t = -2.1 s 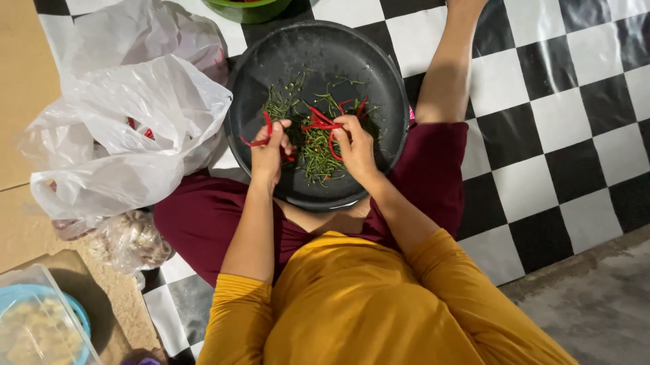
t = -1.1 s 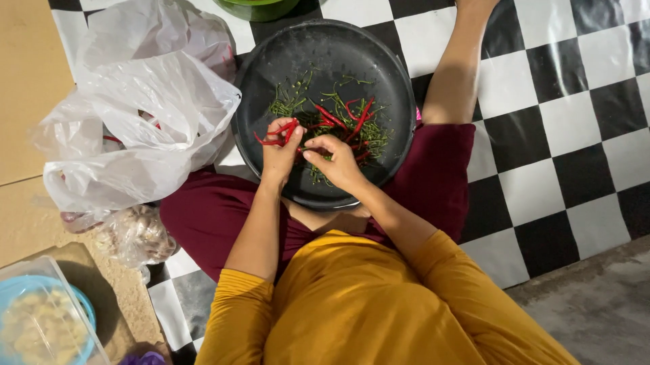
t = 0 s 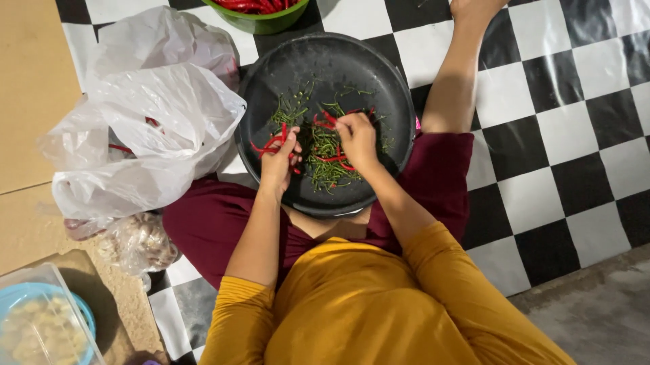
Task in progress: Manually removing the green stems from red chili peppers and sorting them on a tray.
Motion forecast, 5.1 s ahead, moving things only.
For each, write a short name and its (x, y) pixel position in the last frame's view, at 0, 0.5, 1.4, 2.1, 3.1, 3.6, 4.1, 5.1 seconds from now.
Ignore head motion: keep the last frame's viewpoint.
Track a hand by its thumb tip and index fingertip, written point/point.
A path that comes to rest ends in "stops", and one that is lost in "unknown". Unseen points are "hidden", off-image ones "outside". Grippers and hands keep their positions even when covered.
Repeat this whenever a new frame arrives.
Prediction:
bunch of red chilies: (276, 143) (285, 145) (287, 146) (284, 146) (291, 150) (287, 143) (284, 145) (300, 155)
short red chili: (325, 124) (307, 140) hidden hidden hidden hidden hidden hidden
straight red chili: (329, 117) (329, 117) (329, 117) (329, 117) (329, 117) (329, 117) (329, 110) (322, 145)
left hand: (292, 134)/(296, 130) (308, 138)/(304, 133) (314, 147)/(310, 135) (308, 141)/(305, 134) (319, 146)/(314, 136) (297, 141)/(302, 130) (300, 136)/(303, 128) (325, 156)/(319, 149)
right hand: (337, 127)/(339, 124) (315, 147)/(316, 144) (331, 135)/(333, 134) (332, 152)/(335, 133) (323, 144)/(322, 143) (356, 141)/(354, 117) (332, 130)/(338, 124) (330, 131)/(332, 133)

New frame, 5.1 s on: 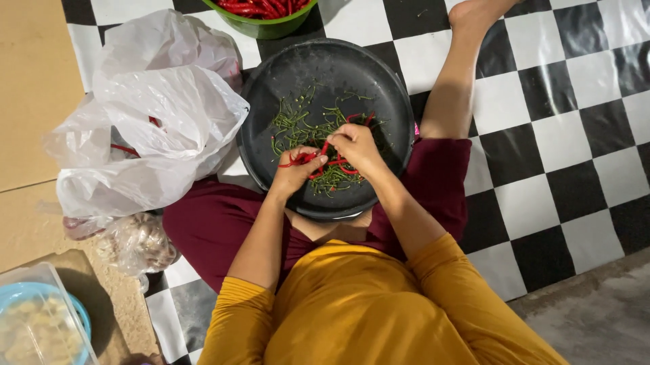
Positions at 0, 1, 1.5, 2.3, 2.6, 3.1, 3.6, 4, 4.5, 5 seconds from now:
bunch of red chilies: (302, 160) (288, 152) (283, 148) (284, 150) (278, 147) hidden hidden hidden hidden hidden
long red chili: (336, 162) (349, 118) (316, 145) (316, 142) (311, 139) hidden hidden hidden hidden hidden
long tapered red chili: (369, 120) (369, 120) (369, 120) (369, 120) (369, 120) (369, 120) (369, 120) (369, 120) (333, 125) (294, 138)
left hand: (326, 162)/(320, 154) (295, 136)/(297, 140) (297, 134)/(300, 132) (290, 133)/(296, 133) (285, 129)/(289, 130) outside outside (311, 135)/(303, 139) (316, 151)/(310, 130) (291, 138)/(291, 132)
right hand: (331, 137)/(333, 139) (345, 141)/(348, 136) (326, 156)/(325, 147) (341, 143)/(340, 141) (361, 136)/(360, 141) (355, 144)/(353, 145) (341, 161)/(337, 154) (363, 125)/(364, 128) (330, 143)/(336, 139) (320, 155)/(320, 147)

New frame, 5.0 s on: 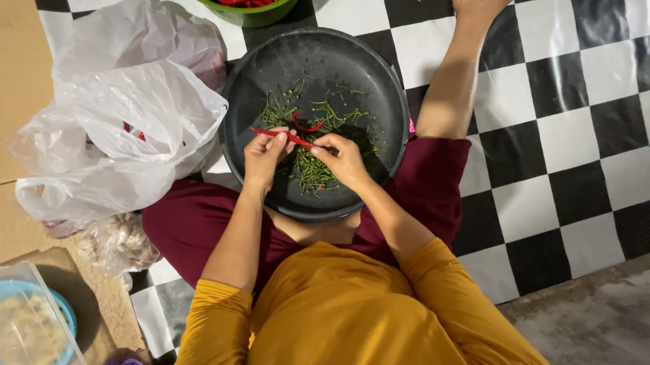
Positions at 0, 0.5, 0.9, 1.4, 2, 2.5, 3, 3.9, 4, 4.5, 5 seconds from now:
long tapered red chili: (284, 137) (268, 133) (265, 147) (272, 143) (265, 142) (264, 142) (273, 136) (271, 137) (269, 136) (264, 116) hidden
small curved red chili: (302, 127) (302, 127) (302, 127) (295, 138) (279, 138) (274, 144) (279, 141) (287, 135) (284, 133) hidden hidden
long curved red chili: (336, 168) (336, 168) (336, 168) (336, 168) (336, 168) (329, 160) (319, 134) (309, 148) (307, 149) (288, 129) hidden
left hand: (283, 135)/(284, 129) (264, 129)/(270, 126) (269, 132)/(274, 130) (290, 133)/(292, 133) (272, 131)/(276, 131) (267, 134)/(267, 138) (292, 138)/(293, 139) (295, 143)/(293, 140) (293, 141)/(292, 139) (276, 113)/(282, 118) outside
right hand: (313, 153)/(313, 145) (325, 154)/(322, 156) (334, 131)/(326, 116) (313, 147)/(317, 149) (337, 155)/(343, 148) (338, 165)/(341, 155) (323, 154)/(325, 150) (325, 146)/(324, 141) (325, 146)/(325, 142) (342, 137)/(342, 140) (339, 136)/(336, 138)

